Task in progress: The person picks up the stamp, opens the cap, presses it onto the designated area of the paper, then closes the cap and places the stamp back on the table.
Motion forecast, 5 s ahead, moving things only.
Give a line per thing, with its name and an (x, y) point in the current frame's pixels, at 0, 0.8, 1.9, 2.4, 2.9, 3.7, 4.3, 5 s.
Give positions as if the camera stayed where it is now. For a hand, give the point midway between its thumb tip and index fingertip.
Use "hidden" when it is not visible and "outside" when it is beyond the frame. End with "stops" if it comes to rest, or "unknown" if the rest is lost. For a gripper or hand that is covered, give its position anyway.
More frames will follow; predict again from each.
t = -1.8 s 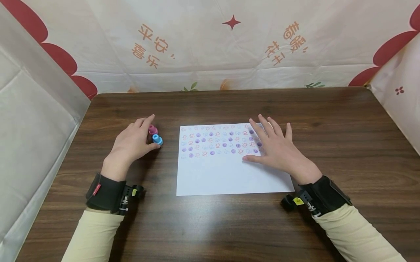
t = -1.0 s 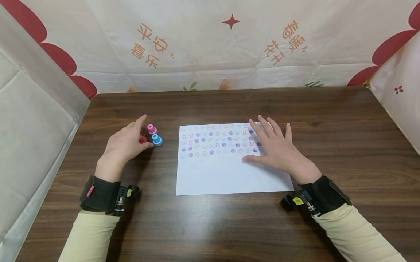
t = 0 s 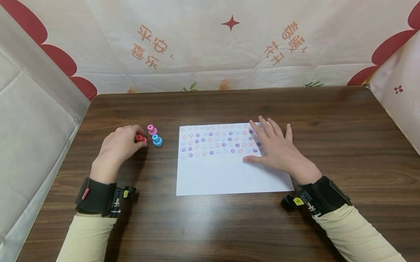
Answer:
red stamp: (140, 138) (141, 139) (140, 138) (140, 137) (139, 133) (143, 130) (148, 132) (152, 131)
red stamp cap: (144, 141) (144, 142) (144, 143) (144, 141) (143, 137) (147, 133) (153, 134) (158, 132)
left hand: (151, 140) (150, 142) (149, 140) (146, 137) (145, 135) (151, 133) (154, 133) (159, 133)

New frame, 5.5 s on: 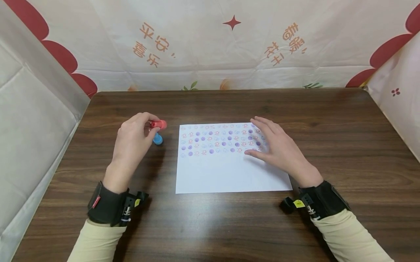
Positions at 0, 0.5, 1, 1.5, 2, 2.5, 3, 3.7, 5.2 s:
red stamp: (157, 124) (166, 125) (173, 127) (180, 130) (187, 132) (192, 133) (197, 136) (209, 142) (216, 146)
red stamp cap: (163, 124) (172, 125) (179, 127) (187, 131) (194, 132) (198, 133) (204, 136) (215, 142) (223, 146)
left hand: (164, 126) (173, 126) (179, 129) (186, 132) (193, 134) (197, 135) (203, 137) (214, 143) (221, 146)
right hand: (255, 138) (257, 137) (255, 136) (254, 137) (251, 137) (248, 139) (247, 139) (239, 143) (227, 147)

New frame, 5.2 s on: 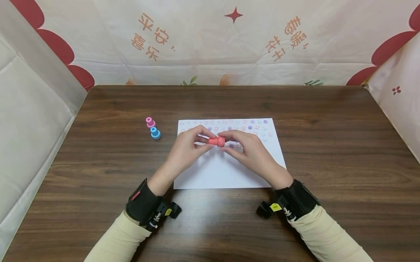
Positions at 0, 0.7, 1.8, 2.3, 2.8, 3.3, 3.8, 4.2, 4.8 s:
red stamp: (215, 141) (217, 141) (205, 135) (209, 133) (217, 128) (225, 127) (236, 124) (251, 123) (267, 128)
red stamp cap: (222, 142) (224, 141) (238, 135) (248, 135) (259, 134) (268, 134) (275, 135) (280, 136) (284, 136)
left hand: (220, 142) (221, 141) (208, 136) (213, 133) (221, 129) (229, 127) (241, 123) (256, 123) (274, 127)
right hand: (226, 143) (229, 142) (243, 137) (253, 137) (264, 137) (274, 137) (280, 137) (285, 138) (290, 139)

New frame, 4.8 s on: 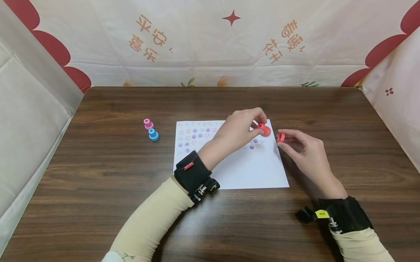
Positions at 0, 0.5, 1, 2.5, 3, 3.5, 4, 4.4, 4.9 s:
red stamp: (264, 130) (269, 136) (270, 140) (271, 143) stops
left hand: (271, 129) (277, 135) (279, 141) stops

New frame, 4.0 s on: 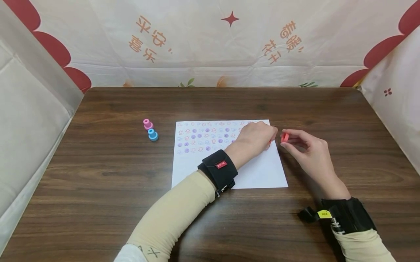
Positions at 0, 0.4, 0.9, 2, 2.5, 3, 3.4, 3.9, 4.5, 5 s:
red stamp: (269, 145) (269, 145) (269, 145) hidden hidden hidden (269, 137) (257, 128) (239, 134) (233, 137)
red stamp cap: (284, 138) (283, 137) (283, 138) (284, 138) (284, 138) (284, 137) (283, 136) (280, 135) (267, 137) (257, 139)
left hand: (277, 143) (277, 143) (276, 143) (277, 142) (278, 142) (279, 140) (277, 136) (264, 129) (243, 134) (237, 138)
right hand: (290, 140) (289, 140) (289, 140) (290, 140) (289, 141) (289, 139) (290, 138) (285, 138) (272, 139) (262, 142)

